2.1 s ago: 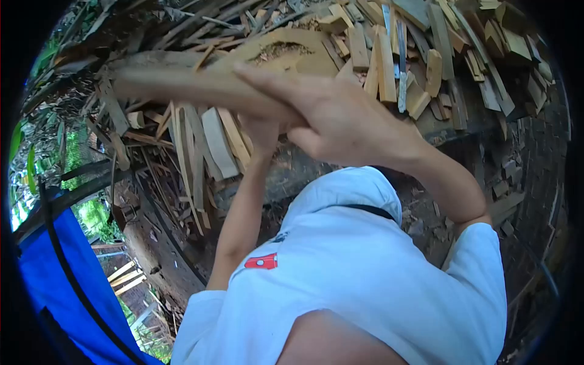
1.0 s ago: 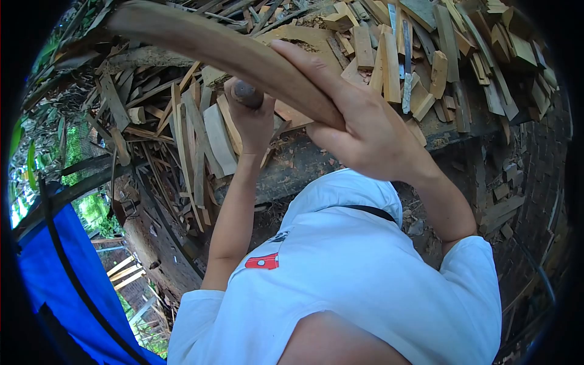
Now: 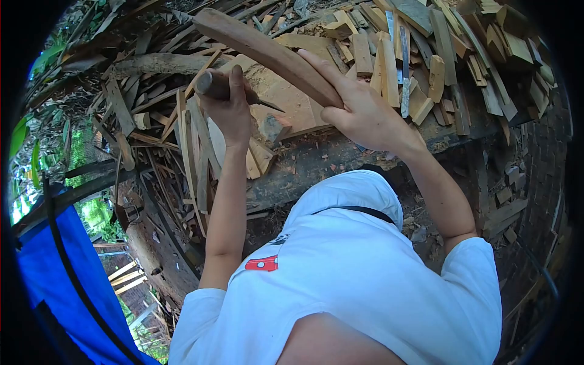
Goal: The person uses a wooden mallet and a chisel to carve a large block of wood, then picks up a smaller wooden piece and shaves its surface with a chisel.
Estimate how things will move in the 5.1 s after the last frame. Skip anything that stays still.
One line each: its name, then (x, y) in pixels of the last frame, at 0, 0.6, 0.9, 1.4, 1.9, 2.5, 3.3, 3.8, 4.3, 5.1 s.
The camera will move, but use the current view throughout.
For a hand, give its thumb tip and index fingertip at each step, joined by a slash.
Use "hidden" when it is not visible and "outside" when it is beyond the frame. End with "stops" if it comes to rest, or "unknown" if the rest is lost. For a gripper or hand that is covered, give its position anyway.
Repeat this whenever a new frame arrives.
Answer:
wooden mallet stick: (278, 58) (281, 70) (262, 59) (238, 45) (318, 63) (352, 77) stops
wood-handled chisel: (233, 91) (241, 92) (246, 92) (261, 91) (224, 97) (347, 123) (341, 127) (329, 131) (337, 128) (339, 125)
small reddish wood block: (274, 130) (274, 130) (274, 130) (274, 130) (274, 130) (274, 130) (264, 149) (263, 155) (284, 132) (280, 120)
left hand: (240, 67)/(226, 74) (257, 76)/(241, 78) (266, 82)/(250, 81) (279, 84)/(261, 77) (210, 78)/(203, 86) (335, 161)/(327, 131) (255, 163)/(265, 120) (244, 169)/(274, 131) (282, 131)/(284, 117) (293, 139)/(274, 98)
right hand: (320, 112)/(306, 56) (320, 117)/(309, 64) (317, 111)/(296, 54) (303, 105)/(271, 31) (340, 99)/(335, 66) (348, 112)/(335, 121) (338, 131)/(334, 131) (321, 138)/(322, 133) (329, 144)/(332, 130) (341, 106)/(324, 113)

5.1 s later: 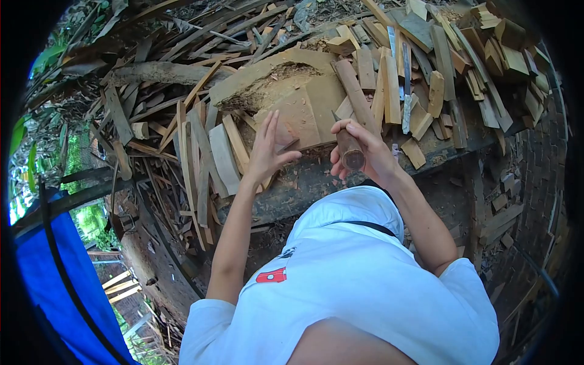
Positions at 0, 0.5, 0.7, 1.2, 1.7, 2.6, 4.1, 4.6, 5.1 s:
wooden mallet stick: (357, 97) (357, 97) (357, 97) (355, 93) (350, 100) (330, 101) (239, 71) (347, 104) (353, 103)
wood-handled chisel: (347, 144) (261, 138) (250, 129) (249, 125) (246, 125) (236, 133) (244, 128) (223, 155) (354, 126)
small reddish wood block: (284, 135) (282, 140) (282, 140) (282, 140) (282, 140) (282, 140) (282, 140) (282, 140) (272, 140)
left hand: (298, 155)/(279, 114) (233, 115)/(236, 122) (206, 111)/(220, 120) (204, 113)/(222, 116) (217, 113)/(228, 114) (207, 120)/(221, 120) (251, 108)/(245, 106) (244, 131)/(234, 140) (311, 156)/(288, 125)
right hand: (350, 126)/(333, 132) (342, 124)/(340, 110) (362, 131)/(371, 108) (360, 124)/(371, 104) (347, 124)/(363, 104) (334, 136)/(347, 104) (277, 131)/(252, 56) (344, 120)/(344, 100) (354, 141)/(349, 140)

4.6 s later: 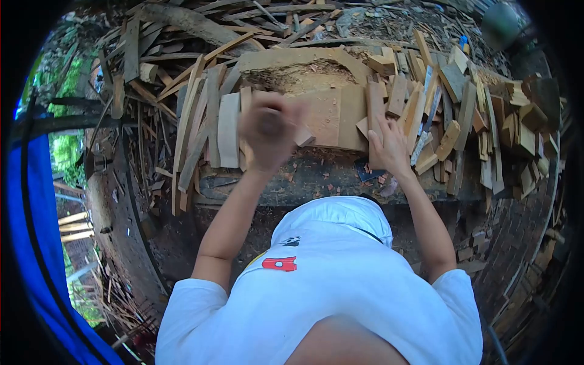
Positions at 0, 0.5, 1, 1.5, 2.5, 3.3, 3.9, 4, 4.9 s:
wood-handled chisel: (270, 124) (389, 144) (358, 149) (368, 146) (350, 164) (335, 159) (349, 159) (347, 160) (354, 159)
small reddish wood block: (304, 137) (297, 130) (289, 123) (302, 131) (307, 130) (314, 126) (314, 126) (314, 127) (319, 124)
left hand: (304, 109)/(289, 113) (330, 156)/(323, 119) (266, 118)/(288, 114) (310, 142)/(300, 113) (316, 141)/(301, 117) (338, 179)/(359, 134) (312, 145)/(303, 112) (311, 143)/(301, 114) (317, 139)/(310, 116)
right hand: (370, 134)/(376, 116) (385, 158)/(378, 155) (360, 178)/(363, 166) (366, 171)/(369, 158) (352, 176)/(349, 154) (339, 137)/(327, 131) (349, 143)/(336, 141) (345, 148)/(337, 141) (348, 157)/(347, 137)

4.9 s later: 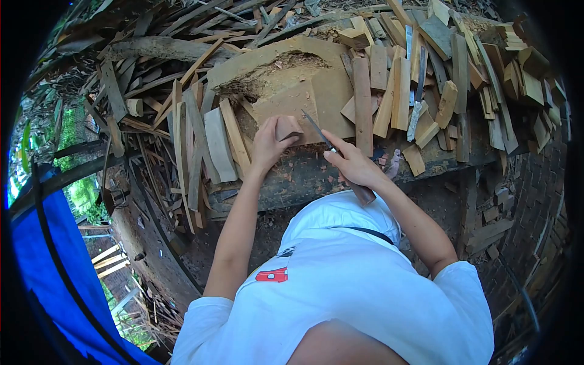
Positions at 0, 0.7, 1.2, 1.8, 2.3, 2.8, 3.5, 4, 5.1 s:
wood-handled chisel: (336, 155) (331, 155) (319, 138) (315, 131) (311, 126) (305, 121) (317, 133) (351, 150) (324, 172)
small reddish wood block: (288, 130) (298, 124) (297, 121) (297, 119) (294, 118) (294, 119) (294, 119) (293, 121) (263, 163)
left hand: (297, 140)/(284, 119) (271, 107)/(282, 120) (268, 108)/(279, 122) (267, 108)/(278, 119) (266, 107)/(277, 119) (267, 109)/(278, 119) (266, 107)/(277, 118) (270, 110)/(278, 114) (243, 144)/(267, 129)
right hand: (327, 156)/(325, 133) (331, 160)/(323, 139) (333, 158)/(322, 137) (328, 150)/(318, 131) (327, 143)/(315, 125) (326, 139)/(313, 124) (334, 152)/(322, 133) (350, 156)/(340, 135) (312, 171)/(321, 146)

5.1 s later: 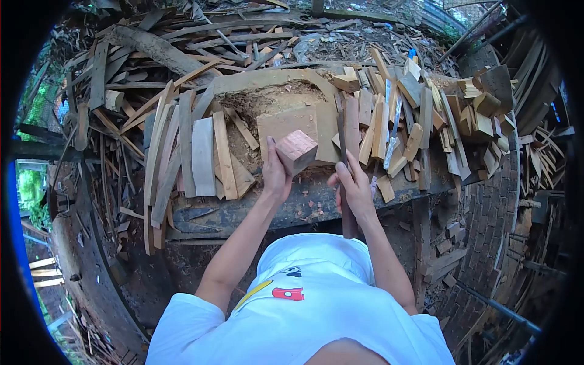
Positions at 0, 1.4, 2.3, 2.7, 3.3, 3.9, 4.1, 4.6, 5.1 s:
wood-handled chisel: (345, 169) (364, 162) (362, 169) (364, 168) (368, 157) (347, 166) (330, 150) (318, 134) (319, 137)
small reddish wood block: (297, 151) (322, 162) (323, 159) (330, 179) (302, 142) (297, 138) stops
left hand: (265, 139)/(286, 133) (333, 173)/(313, 135) (296, 145)/(302, 130) (334, 189)/(325, 157) (306, 152)/(300, 130) (292, 117)/(287, 124) stops
right hand: (340, 164)/(340, 150) (347, 167)/(362, 132) (345, 171)/(361, 135) (349, 172)/(357, 139) (365, 167)/(371, 146) (348, 173)/(345, 157) (338, 172)/(332, 155) (328, 159)/(321, 143) (329, 161)/(322, 146)

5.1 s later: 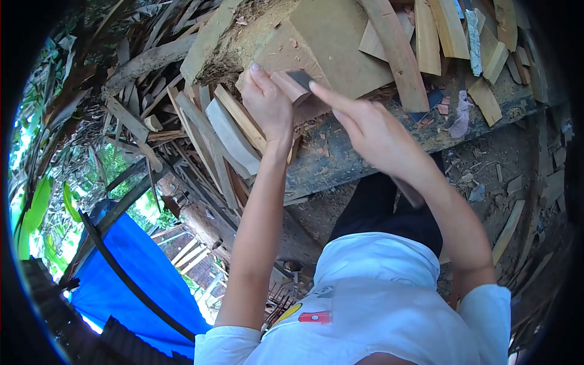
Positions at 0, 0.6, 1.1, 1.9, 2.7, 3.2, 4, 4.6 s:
right hand: (344, 119)/(323, 93) (338, 114)/(318, 82) (348, 121)/(324, 91) (341, 119)/(320, 91) (340, 124)/(316, 91) (338, 123)/(316, 92) (344, 120)/(326, 92) (341, 117)/(324, 88)

